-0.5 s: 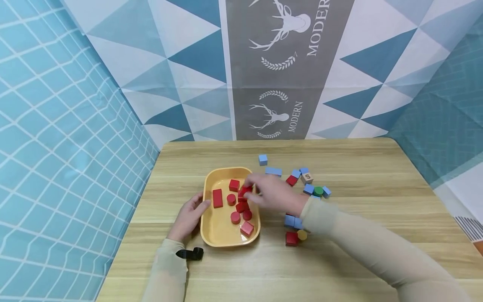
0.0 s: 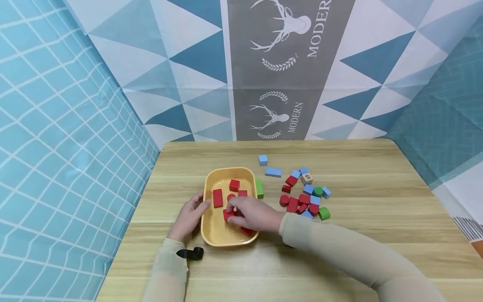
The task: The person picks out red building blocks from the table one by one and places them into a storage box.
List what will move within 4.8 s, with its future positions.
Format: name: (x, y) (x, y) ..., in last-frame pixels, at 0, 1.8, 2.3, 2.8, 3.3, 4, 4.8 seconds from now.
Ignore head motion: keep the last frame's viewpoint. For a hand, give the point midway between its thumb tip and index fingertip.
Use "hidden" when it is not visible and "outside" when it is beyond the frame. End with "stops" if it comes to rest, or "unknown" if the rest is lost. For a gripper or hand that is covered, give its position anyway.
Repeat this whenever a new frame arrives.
red cube block: (229, 215) (229, 226) stops
small red block: (291, 180) (289, 182) (288, 182) (288, 183) (281, 168) (231, 209) (232, 210)
right hand: (223, 222) (284, 186) (284, 186) (285, 186) (273, 174) (224, 215) (226, 218)

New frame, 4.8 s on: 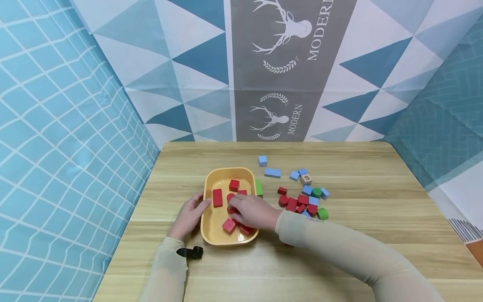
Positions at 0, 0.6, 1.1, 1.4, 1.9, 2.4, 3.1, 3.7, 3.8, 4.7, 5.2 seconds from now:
red triangular block: (282, 190) hidden hidden hidden (276, 196) (267, 187) (238, 220) stops
right hand: (226, 217) (259, 195) (268, 198) (270, 198) (271, 202) (257, 191) (232, 225) (233, 226) (233, 227) (240, 245) (243, 245)

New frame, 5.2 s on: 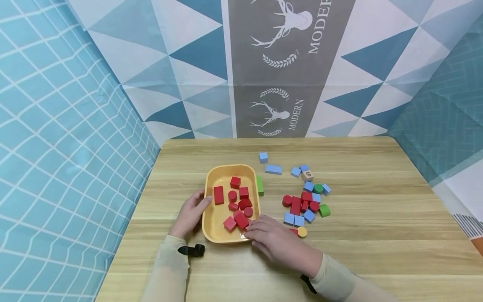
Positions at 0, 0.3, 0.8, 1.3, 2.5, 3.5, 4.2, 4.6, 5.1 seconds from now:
red cylinder block: (287, 200) (287, 200) (287, 200) (285, 199) (251, 219) stops
right hand: (243, 243) (243, 244) (272, 199) (276, 200) (241, 221) (243, 219) (268, 219) (274, 233) (273, 236)

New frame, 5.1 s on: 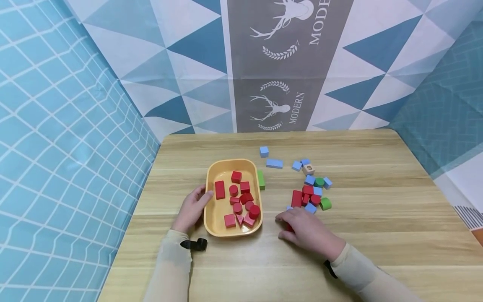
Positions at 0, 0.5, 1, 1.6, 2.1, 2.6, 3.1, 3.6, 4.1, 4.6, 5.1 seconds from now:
red cube block: (291, 227) (295, 227) (288, 217) (227, 222) (230, 224) (237, 225) (243, 226) stops
red cube block: (307, 190) (307, 190) (307, 190) (307, 190) (307, 190) (307, 190) (307, 190) (307, 190) (305, 192) (303, 193) (246, 202)
right hand: (274, 231) (280, 232) (274, 221) (216, 225) (217, 230) (222, 230) (238, 220) (304, 191) (297, 197) (297, 194) (241, 205)

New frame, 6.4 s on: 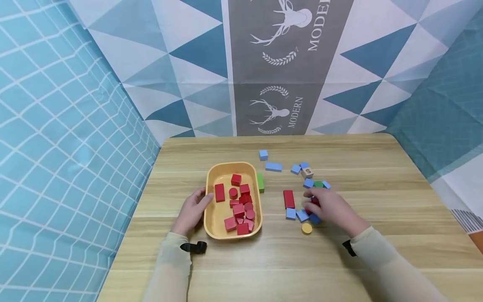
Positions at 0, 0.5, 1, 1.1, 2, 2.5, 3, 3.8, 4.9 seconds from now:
small red block: (307, 205) (308, 206) (301, 199) (293, 197) (251, 209) stops
red cylinder block: (315, 200) (315, 200) (315, 200) (315, 200) (315, 200) (315, 200) (318, 208) (256, 211) (251, 203)
right hand: (302, 201) (301, 210) (294, 203) (287, 200) (251, 209) (311, 201) (313, 211) (252, 211) (278, 178)

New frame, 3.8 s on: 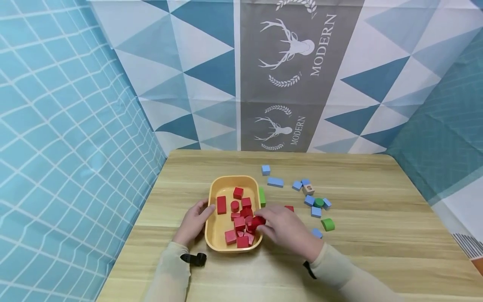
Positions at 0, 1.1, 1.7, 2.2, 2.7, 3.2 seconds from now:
long red rectangular block: (290, 209) (290, 209) (288, 210) (284, 209) (248, 200) hidden
right hand: (253, 222) (279, 191) (282, 214) (278, 212) (238, 201) unknown

